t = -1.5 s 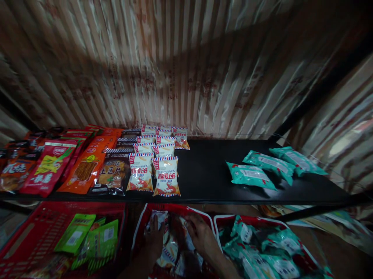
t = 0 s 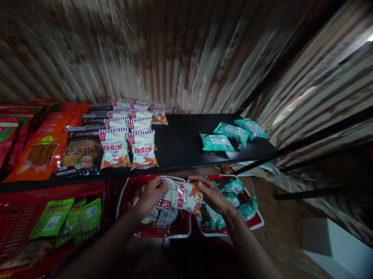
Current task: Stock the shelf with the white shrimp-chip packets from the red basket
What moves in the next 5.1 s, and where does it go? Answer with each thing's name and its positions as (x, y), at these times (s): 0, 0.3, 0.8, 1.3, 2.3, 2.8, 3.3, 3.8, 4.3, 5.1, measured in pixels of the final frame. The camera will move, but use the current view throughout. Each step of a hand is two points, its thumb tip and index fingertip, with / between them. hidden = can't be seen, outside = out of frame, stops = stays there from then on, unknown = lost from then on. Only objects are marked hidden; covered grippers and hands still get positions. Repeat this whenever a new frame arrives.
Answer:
white shrimp-chip packet: (182, 196) (183, 190) (185, 160) (187, 173) (191, 172) (192, 173) (185, 156) (182, 149) (185, 151) (190, 161)
left hand: (170, 183)/(169, 184) (173, 171)/(170, 168) (181, 159)/(181, 153) (187, 164)/(186, 155) (185, 172)/(189, 170) (187, 174)/(185, 180) (180, 160)/(181, 162) (180, 156)/(181, 158) (184, 157)/(183, 164) (181, 156)/(177, 156)
right hand: (196, 183)/(189, 180) (200, 187)/(194, 182) (199, 169)/(198, 166) (214, 160)/(197, 158) (205, 155)/(204, 157) (206, 154)/(204, 157) (202, 156)/(196, 151) (192, 165)/(191, 158) (185, 168)/(184, 168) (201, 177)/(200, 173)

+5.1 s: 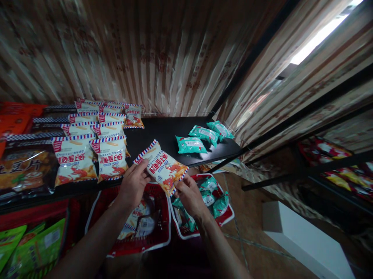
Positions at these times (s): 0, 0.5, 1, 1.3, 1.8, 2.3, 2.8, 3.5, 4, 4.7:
white shrimp-chip packet: (161, 167) (163, 166) (164, 166) (166, 169) (164, 172) (164, 172) (180, 155) (152, 162) (154, 169) (163, 184)
left hand: (151, 162)/(148, 162) (146, 157)/(149, 158) (146, 159)/(146, 158) (151, 160)/(153, 159) (146, 157)/(145, 157) (145, 158)/(141, 160) (152, 161)/(149, 163) (149, 158)/(149, 149) (146, 158)/(149, 153) (168, 178)/(165, 168)
right hand: (173, 182)/(173, 178) (176, 180)/(175, 175) (175, 180)/(175, 176) (180, 182)/(177, 173) (182, 174)/(178, 168) (184, 172)/(183, 171) (200, 163)/(203, 160) (169, 181)/(166, 184) (173, 174)/(168, 169) (177, 168)/(172, 161)

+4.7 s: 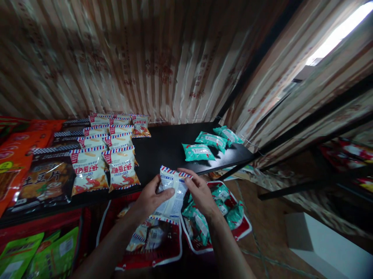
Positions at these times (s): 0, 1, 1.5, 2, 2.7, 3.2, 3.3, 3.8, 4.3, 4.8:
white shrimp-chip packet: (171, 195) (173, 194) (172, 196) (167, 185) (162, 171) (162, 172) (163, 172) (169, 174) stops
left hand: (176, 188)/(172, 178) (174, 194)/(174, 187) (175, 187)/(175, 184) (165, 175)/(165, 173) (159, 168)/(157, 168) (147, 162)/(151, 165) (148, 162)/(151, 165) (154, 165)/(155, 166) stops
right hand: (185, 178)/(179, 171) (184, 173)/(182, 176) (183, 174)/(182, 178) (184, 173)/(178, 169) (174, 189)/(171, 188) (175, 188)/(174, 188) (175, 188)/(175, 189) (181, 190)/(179, 191) (190, 175)/(184, 178) (191, 178)/(189, 181)

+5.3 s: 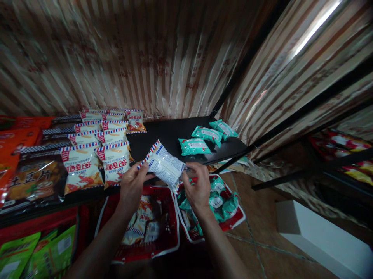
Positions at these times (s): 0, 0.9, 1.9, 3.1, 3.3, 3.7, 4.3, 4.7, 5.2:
white shrimp-chip packet: (165, 166) (164, 168) (173, 161) (147, 124) (142, 122) (137, 123) (139, 124) (138, 125) (138, 128)
left hand: (149, 161)/(153, 162) (149, 162)/(153, 161) (165, 175)/(162, 164) (150, 140)/(143, 132) (149, 136)/(143, 129) (145, 132)/(140, 129) (147, 137)/(143, 132) (147, 137)/(142, 131) (150, 150)/(146, 141)
right hand: (185, 171)/(185, 165) (161, 191)/(171, 163) (179, 171)/(181, 159) (150, 130)/(151, 127) (145, 129)/(145, 127) (141, 129)/(140, 127) (143, 133)/(143, 129) (143, 133)/(145, 124) (148, 135)/(150, 126)

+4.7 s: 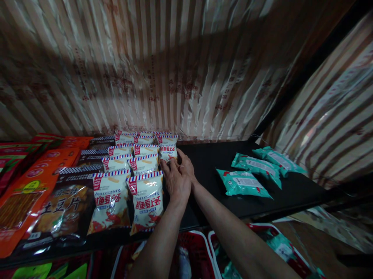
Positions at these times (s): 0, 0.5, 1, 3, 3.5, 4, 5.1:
left hand: (180, 167)/(173, 159) (187, 187)/(179, 172) (178, 258)/(188, 237) (173, 148)/(162, 150) (174, 148)/(165, 150) (175, 151)/(163, 148) (143, 211)/(127, 193)
right hand: (173, 160)/(175, 150) (179, 163)/(180, 153) (179, 172)/(180, 160) (176, 140)/(172, 140) unknown

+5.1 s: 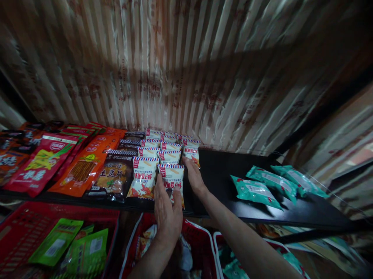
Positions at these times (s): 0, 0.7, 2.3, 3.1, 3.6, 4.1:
left hand: (173, 187)/(160, 175) (173, 178)/(159, 168) (177, 176)/(161, 165) unknown

